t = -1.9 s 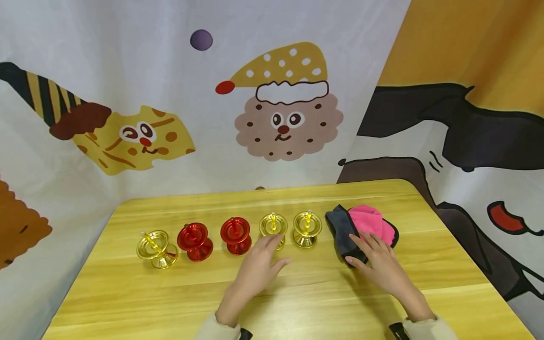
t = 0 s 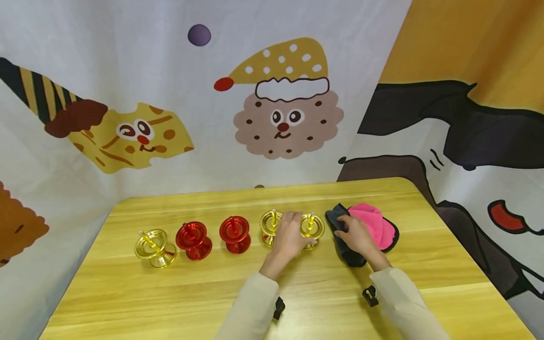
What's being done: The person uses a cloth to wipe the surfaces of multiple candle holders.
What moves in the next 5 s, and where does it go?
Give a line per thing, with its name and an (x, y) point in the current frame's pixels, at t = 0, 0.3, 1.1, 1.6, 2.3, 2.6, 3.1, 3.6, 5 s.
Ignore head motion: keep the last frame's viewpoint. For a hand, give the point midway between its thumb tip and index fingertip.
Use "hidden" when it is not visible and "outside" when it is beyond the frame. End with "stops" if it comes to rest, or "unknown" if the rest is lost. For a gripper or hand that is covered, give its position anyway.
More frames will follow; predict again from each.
gold candle holder: (311, 229) (314, 230) (313, 234) (314, 239) (309, 243) (307, 244) (305, 243) (307, 245) (310, 239)
pink and gray cloth: (361, 230) (360, 231) (357, 235) (342, 242) (338, 242) (337, 243) stops
left hand: (311, 228) (315, 229) (315, 232) (319, 236) (317, 239) (317, 239) (316, 240) (316, 242) (313, 235)
right hand: (338, 226) (342, 226) (359, 216) (337, 223) (325, 239) (322, 240) (320, 242) (334, 235) (338, 229)

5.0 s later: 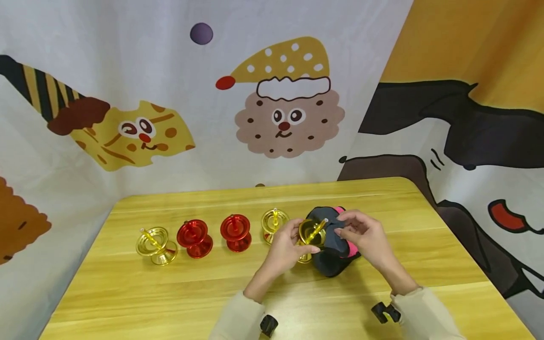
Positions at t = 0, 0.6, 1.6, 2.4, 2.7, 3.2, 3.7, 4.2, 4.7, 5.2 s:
gold candle holder: (310, 237) (309, 240) (308, 246) (309, 250) (313, 256) (309, 243) (311, 249) (311, 255) (313, 246) (317, 251)
left hand: (313, 233) (314, 236) (313, 237) (315, 245) (315, 250) (313, 239) (313, 243) (314, 250) (313, 241) (317, 247)
right hand: (338, 228) (325, 244) (326, 242) (326, 247) (327, 247) (325, 243) (325, 244) (326, 250) (329, 243) (331, 244)

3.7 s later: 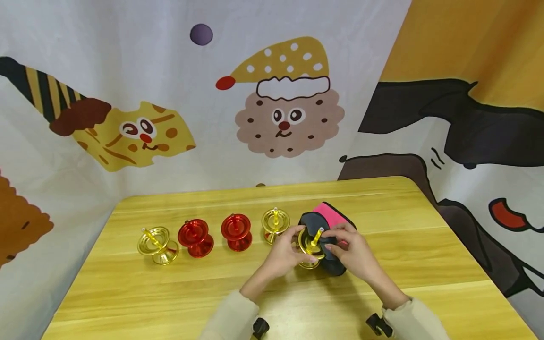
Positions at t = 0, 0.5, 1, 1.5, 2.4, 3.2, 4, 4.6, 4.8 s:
gold candle holder: (311, 248) (311, 254) (313, 245) (317, 250) (314, 244) (310, 233) (312, 237) stops
left hand: (313, 242) (314, 249) (314, 240) (317, 246) (315, 240) (309, 226) (311, 245) stops
right hand: (325, 243) (326, 249) (330, 242) (331, 243) (334, 237) (331, 241) stops

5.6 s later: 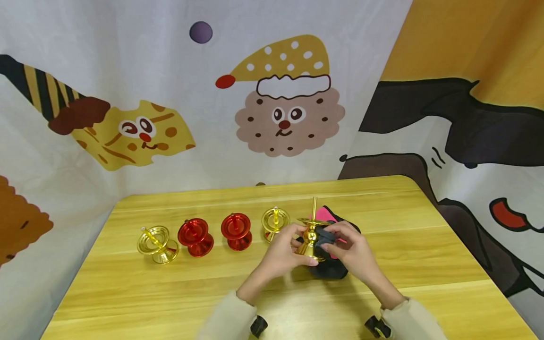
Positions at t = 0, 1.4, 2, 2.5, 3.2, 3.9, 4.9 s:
gold candle holder: (311, 237) (315, 239) (315, 238) (311, 242) (314, 244) (316, 241) (313, 225)
pink and gray cloth: (330, 245) (330, 245) (330, 245) (332, 245) (331, 245) (333, 244) (365, 223)
left hand: (315, 247) (313, 246) (311, 246) (315, 249) (308, 246) (312, 236) (311, 221)
right hand: (324, 241) (331, 241) (331, 243) (324, 246) (331, 247) (339, 243) (388, 212)

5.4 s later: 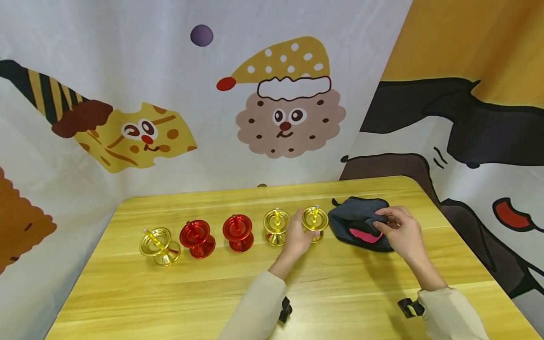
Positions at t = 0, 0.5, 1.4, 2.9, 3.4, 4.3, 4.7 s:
gold candle holder: (276, 227) (276, 227) (277, 225) (309, 252) (306, 253) stops
pink and gray cloth: (362, 224) (362, 224) (361, 224) (338, 262) (334, 265) (329, 264) (328, 264)
left hand: (312, 220) (297, 229) (281, 224) (315, 247) (314, 249) stops
right hand: (379, 220) (377, 221) (376, 227) (336, 244) (324, 246) (315, 248) (315, 250)

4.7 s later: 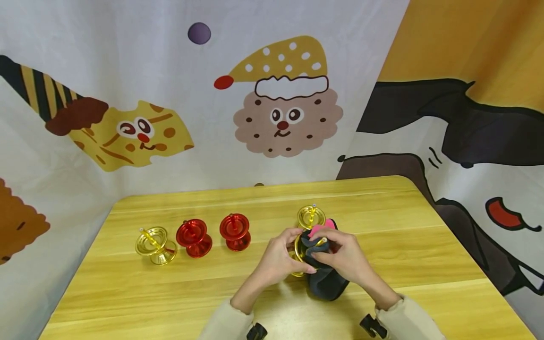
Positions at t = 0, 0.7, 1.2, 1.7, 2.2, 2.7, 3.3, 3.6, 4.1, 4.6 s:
gold candle holder: (300, 252) (300, 251) (300, 253) (302, 254) (298, 246) (299, 252) (298, 247) (306, 264) (299, 248) (304, 254)
left hand: (312, 250) (304, 249) (306, 248) (311, 249) (302, 243) (307, 248) (304, 245) (310, 257) (303, 244) (307, 248)
right hand: (312, 249) (328, 237) (314, 247) (316, 250) (335, 236) (321, 254) (317, 256) (320, 254) (321, 249) (322, 242)

